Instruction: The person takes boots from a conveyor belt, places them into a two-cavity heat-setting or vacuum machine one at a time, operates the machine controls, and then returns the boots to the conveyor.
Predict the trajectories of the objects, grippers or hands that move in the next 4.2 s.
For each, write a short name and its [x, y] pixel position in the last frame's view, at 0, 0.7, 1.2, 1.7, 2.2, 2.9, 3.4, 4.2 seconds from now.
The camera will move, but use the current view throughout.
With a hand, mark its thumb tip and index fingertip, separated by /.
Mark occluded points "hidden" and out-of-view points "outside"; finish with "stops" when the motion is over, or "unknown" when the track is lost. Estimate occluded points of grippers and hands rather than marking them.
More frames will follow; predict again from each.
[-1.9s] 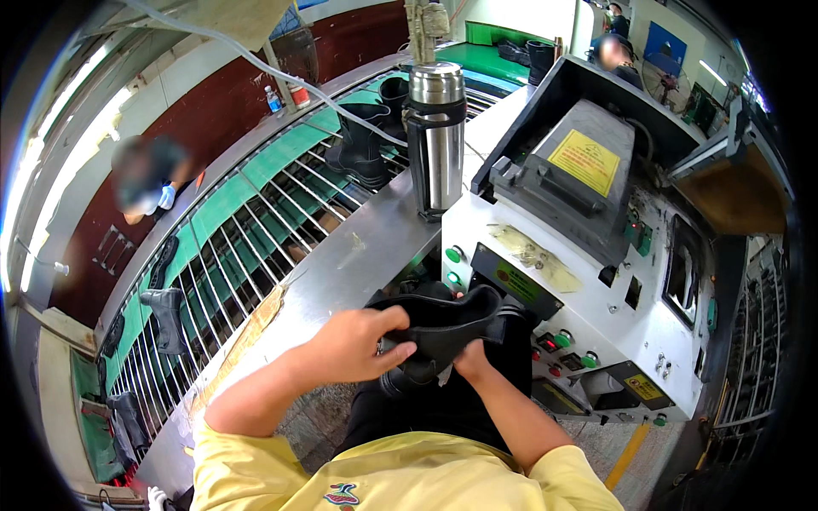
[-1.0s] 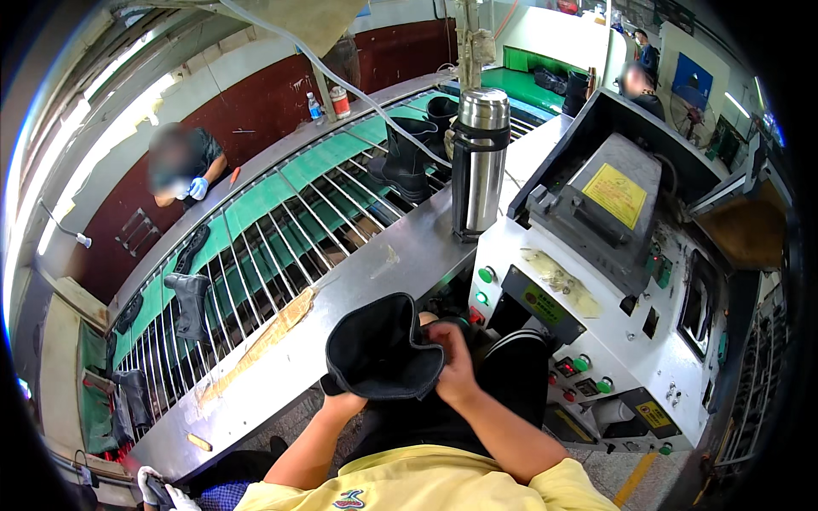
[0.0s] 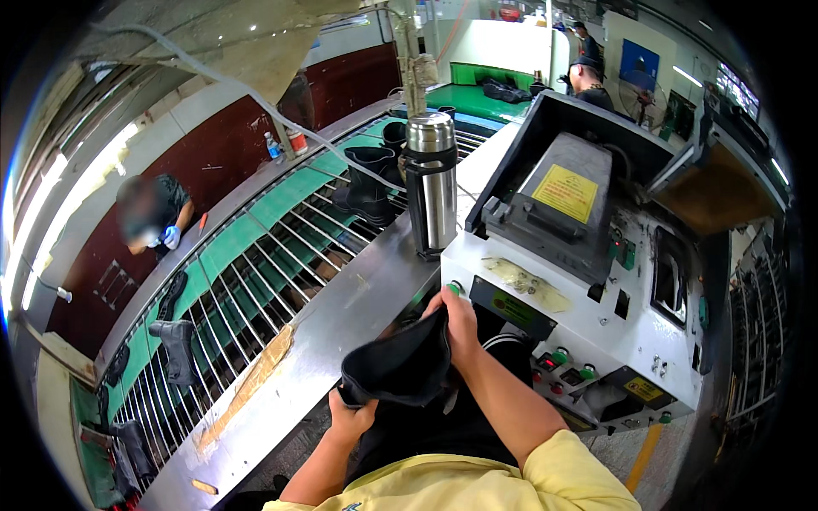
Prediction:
black leather boot: [399, 364] [390, 358] [460, 353] [619, 338] [737, 302] [719, 313] [687, 310] [701, 263]
left hand: [375, 390]/[372, 381] [360, 364]/[354, 374] [428, 373]/[417, 353] [621, 374]/[617, 311] [734, 251]/[724, 233] [720, 251]/[712, 239] [632, 296]/[634, 294] [669, 304]/[683, 295]
right hand: [446, 289]/[429, 313] [458, 351]/[463, 332] [540, 339]/[518, 320] [678, 284]/[645, 260] [653, 409]/[657, 400] [720, 379]/[714, 350] [725, 309]/[735, 301] [711, 219]/[725, 193]

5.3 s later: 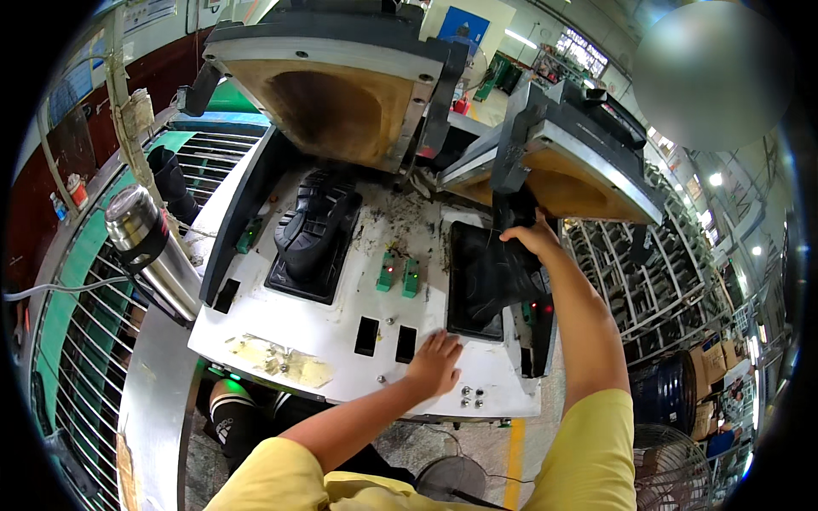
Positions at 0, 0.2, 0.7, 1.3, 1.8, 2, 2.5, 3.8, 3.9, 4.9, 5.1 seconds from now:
black leather boot: [505, 266] [479, 263] [483, 271] [481, 274] [481, 274] [481, 274] hidden hidden hidden hidden hidden
black leather boot: [313, 224] [313, 224] [313, 224] [313, 224] [313, 224] [313, 224] [345, 225] [316, 316] [302, 374] [74, 398] [71, 369]
left hand: [452, 362]/[456, 338] [450, 364]/[450, 343] [452, 361]/[452, 340] [368, 441]/[367, 432] [328, 416]/[333, 414] [234, 397]/[239, 396] [180, 393]/[181, 402] [199, 424]/[196, 420] [242, 451]/[232, 435] [84, 403]/[80, 396] [92, 376]/[86, 378]
right hand: [502, 235]/[536, 207] [468, 253]/[503, 224] [475, 273]/[487, 250] [527, 411]/[518, 420] [419, 438]/[418, 439] [324, 458]/[313, 434] [318, 192]/[368, 163] [353, 325]/[445, 240] [362, 394]/[444, 309] [199, 362]/[208, 356] [198, 360]/[208, 356]

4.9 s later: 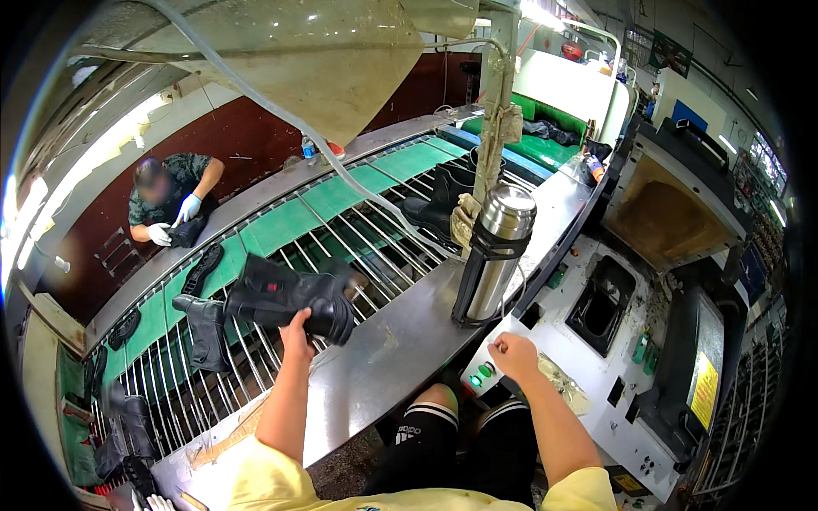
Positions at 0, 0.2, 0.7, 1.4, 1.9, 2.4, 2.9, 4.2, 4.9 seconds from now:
black leather boot: [294, 300] [302, 276] [338, 262] [325, 262] [319, 273] [313, 264] [344, 267] stops
left hand: [307, 312]/[302, 303] [327, 297]/[311, 293] [354, 294]/[330, 287] [332, 292]/[318, 280] [333, 308]/[311, 301] [333, 293]/[307, 291] [472, 417]/[480, 419] [538, 477]/[519, 473] [553, 484]/[548, 475]
right hand: [487, 349]/[495, 348] [485, 347]/[493, 348] [493, 350]/[502, 355] [498, 337]/[502, 356] [497, 337]/[500, 353] [493, 340]/[495, 347] [451, 450]/[449, 431] outside/[497, 501] [519, 509]/[512, 494]

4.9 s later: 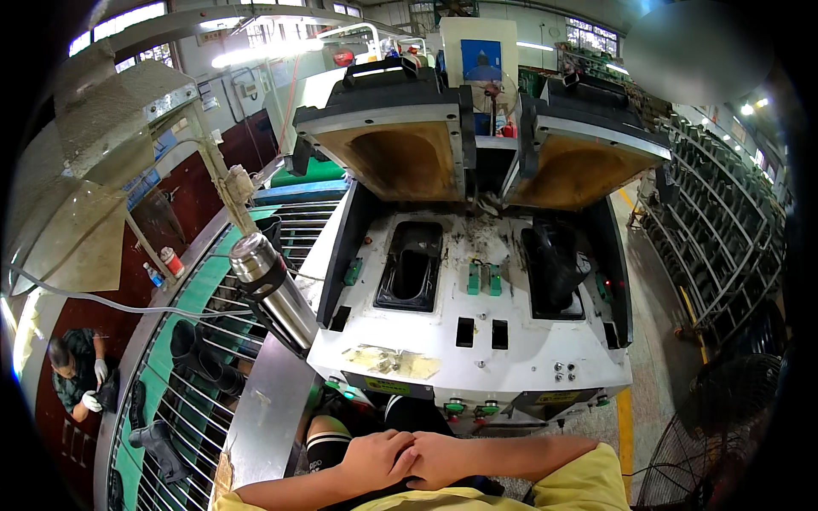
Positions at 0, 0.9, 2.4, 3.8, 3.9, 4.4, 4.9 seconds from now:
black leather boot: [557, 264] [543, 251] [601, 288] [169, 438] [191, 422] [190, 440] [190, 440]
left hand: [414, 452]/[411, 445] [335, 435]/[334, 445] [336, 447]/[337, 453] [194, 435]/[190, 436] [213, 420]/[208, 431] [180, 470]/[163, 464] [164, 493]/[150, 497]
right hand: [415, 485]/[402, 474] [533, 254]/[543, 224] [623, 299]/[685, 265] [384, 433]/[383, 431] [383, 445]/[383, 443] [388, 450]/[391, 448] [382, 453]/[383, 451]

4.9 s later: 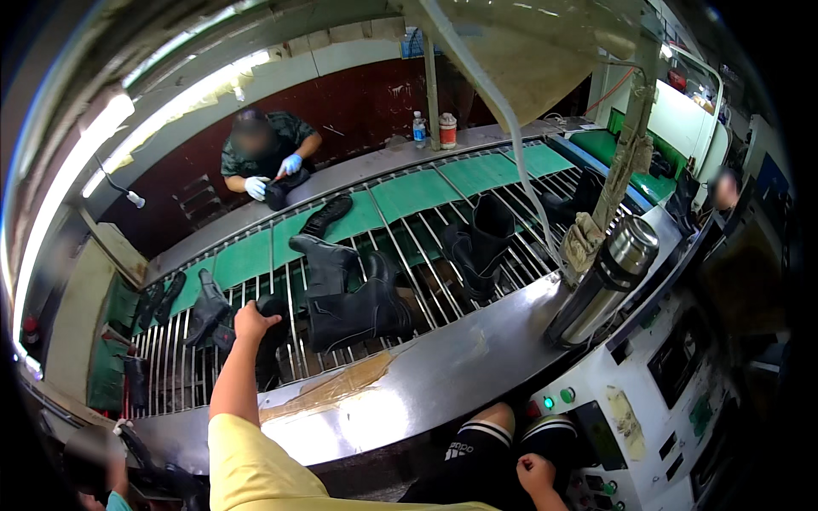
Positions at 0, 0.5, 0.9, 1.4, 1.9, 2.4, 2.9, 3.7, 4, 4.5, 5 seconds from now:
black leather boot with red logo: [259, 335] [408, 370] [599, 405] [665, 433] [653, 433] [665, 453] [657, 452] [666, 448] [666, 457] [668, 467] [669, 469]
left hand: [279, 320]/[257, 309] [431, 439]/[364, 390] outside [650, 455]/[653, 423] [627, 452]/[630, 412] [630, 462]/[630, 425] [636, 451]/[648, 421] [653, 423]/[651, 402] [641, 430]/[645, 408] [661, 426]/[658, 417] [657, 422]/[651, 422]
right hand: [520, 463]/[522, 462] [366, 421]/[423, 376] [540, 463]/[580, 432] [636, 494]/[637, 464] [700, 485]/[722, 459] [694, 473]/[704, 464] [688, 478]/[734, 432] [696, 425]/[692, 425] [707, 435]/[698, 439] [723, 426]/[709, 443] [732, 418]/[713, 433]

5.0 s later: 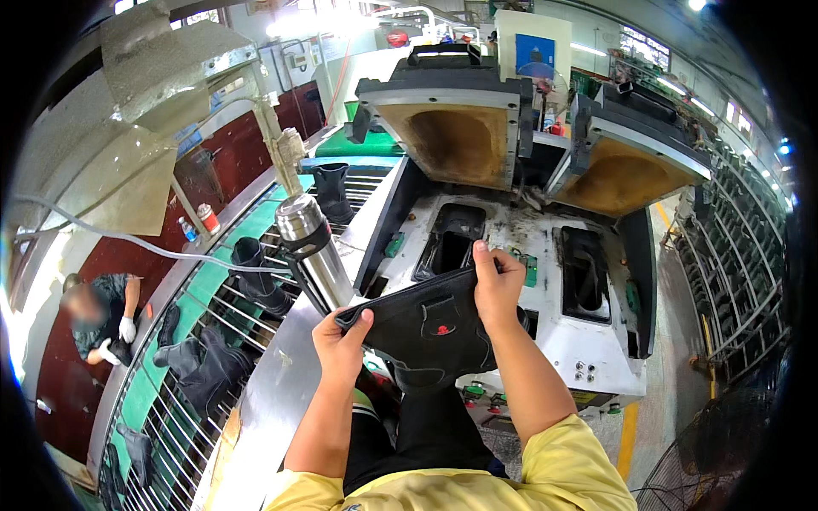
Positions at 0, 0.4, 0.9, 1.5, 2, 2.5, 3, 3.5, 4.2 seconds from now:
black leather boot with red logo: [428, 332] [425, 329] [464, 296] [478, 258] [601, 264] [618, 248] [614, 253] [610, 257] [599, 273]
left hand: [366, 309]/[366, 313] [417, 364]/[395, 328] [429, 278]/[413, 264] [394, 230]/[413, 221] [539, 309]/[546, 302] [587, 299]/[605, 293] [577, 293]/[567, 272] [574, 296]/[576, 285] [573, 295]/[576, 292]
right hand: [475, 244]/[475, 270] [469, 251]/[479, 281] [465, 394]/[455, 404] [541, 301]/[521, 276] [616, 225]/[632, 206] [616, 204]/[642, 171] [611, 216]/[634, 187] [607, 228]/[626, 203] [589, 247]/[614, 225]

